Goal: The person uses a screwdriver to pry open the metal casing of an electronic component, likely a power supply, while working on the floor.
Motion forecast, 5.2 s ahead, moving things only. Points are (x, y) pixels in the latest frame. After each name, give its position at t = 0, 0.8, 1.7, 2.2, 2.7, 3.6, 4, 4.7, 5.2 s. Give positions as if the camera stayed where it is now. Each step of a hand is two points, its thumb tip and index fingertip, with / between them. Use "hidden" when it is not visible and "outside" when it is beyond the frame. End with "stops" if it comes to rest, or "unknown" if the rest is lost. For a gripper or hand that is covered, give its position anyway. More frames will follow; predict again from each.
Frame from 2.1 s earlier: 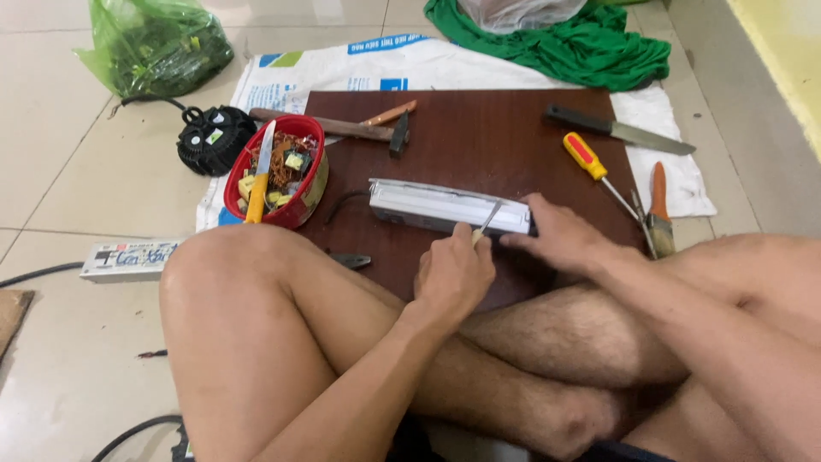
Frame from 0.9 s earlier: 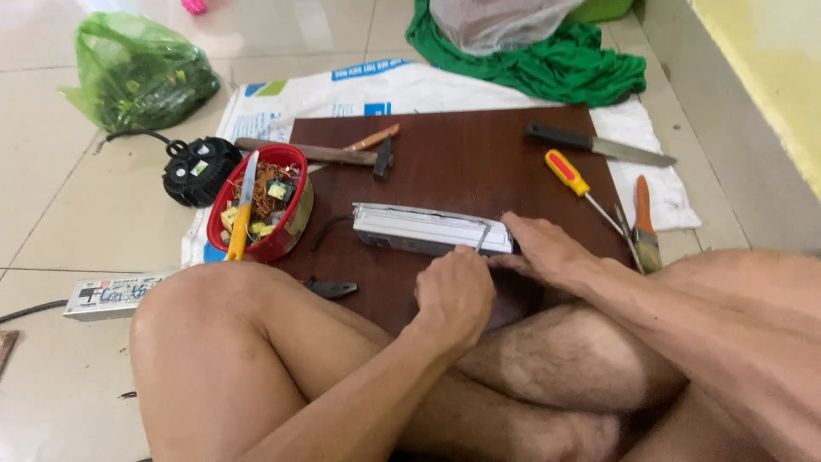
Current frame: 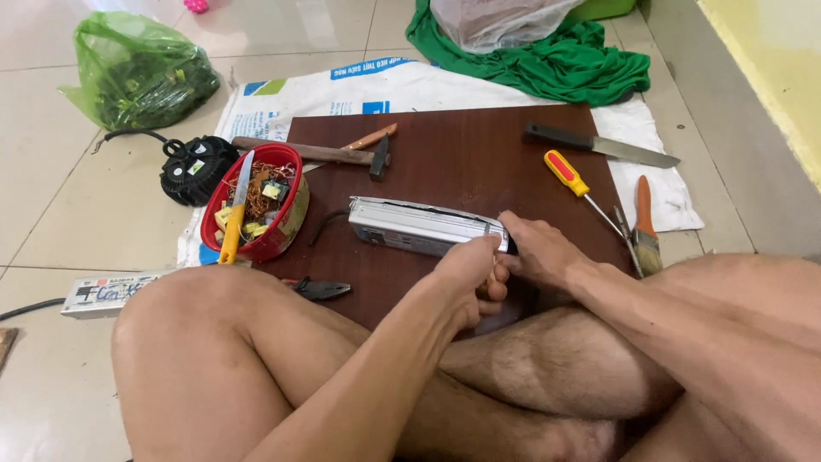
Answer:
silver metal power supply: (427, 227) (432, 223) (439, 219) (439, 220) (423, 238) stops
wooden-handled screwdriver: (485, 245) (489, 250) (490, 245) (499, 245) (437, 258) (457, 274) (461, 274) (463, 262) (475, 256)
left hand: (491, 235)/(507, 262) (491, 268)/(486, 289) (476, 272)/(473, 288) (516, 238)/(517, 262) (453, 270)/(436, 274) (458, 287)/(448, 293) (459, 288)/(445, 299) (461, 274)/(435, 290) (481, 261)/(469, 284)
right hand: (499, 265)/(506, 236) (502, 262)/(509, 231) (501, 262)/(509, 230) (511, 250)/(512, 228) (475, 270)/(496, 245) (479, 252)/(496, 247) (473, 276)/(497, 240) (479, 282)/(485, 248) (486, 277)/(495, 247)

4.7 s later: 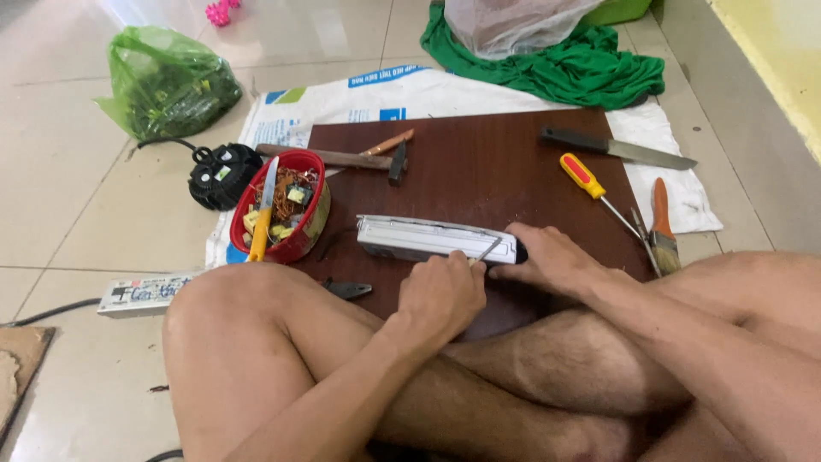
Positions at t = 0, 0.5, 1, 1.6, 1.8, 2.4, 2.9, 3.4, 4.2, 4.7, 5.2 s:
silver metal power supply: (437, 243) (438, 239) (440, 236) (446, 232) (449, 232) (454, 211) (443, 218) (442, 219) (445, 224) (498, 240) (502, 234)
wooden-handled screwdriver: (480, 259) (492, 254) (493, 251) (503, 249) (511, 247) (505, 248) (508, 244) (497, 246) (374, 227) (373, 225) (400, 225)
left hand: (477, 270)/(452, 286) (498, 258)/(485, 281) (496, 257)/(477, 282) (499, 265)/(480, 278) (521, 244)/(518, 274) (497, 259)/(485, 274) (519, 240)/(519, 267) (511, 251)/(494, 274) (376, 191)/(380, 214) (380, 199)/(384, 217) (416, 211)/(414, 229)
right hand: (495, 279)/(500, 246) (501, 275)/(510, 246) (504, 272)/(508, 240) (510, 271)/(514, 239) (514, 269)/(519, 241) (505, 264)/(517, 238) (508, 264)/(515, 239) (506, 268)/(517, 241) (471, 252)/(473, 215) (530, 218)/(499, 210) (477, 227)/(524, 250)

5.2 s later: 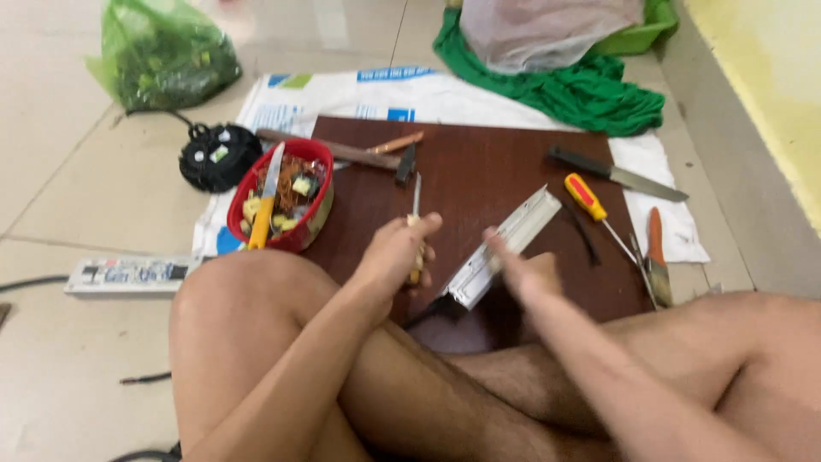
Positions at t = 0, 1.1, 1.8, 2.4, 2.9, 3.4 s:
silver metal power supply: (504, 246) (503, 260) (481, 264) (463, 260) (458, 252) (463, 245)
wooden-handled screwdriver: (414, 228) (418, 226) (416, 224) (420, 230) (413, 218) (418, 210)
left hand: (434, 216)/(426, 234) (415, 234)/(412, 236) (403, 230)/(414, 223) (414, 235)/(400, 239) (415, 231)/(414, 226) (425, 232)/(422, 219)
right hand: (482, 238)/(522, 264) (480, 263)/(497, 238) (458, 275)/(470, 236) (458, 277)/(470, 246) (455, 271)/(471, 242) (460, 266)/(476, 237)

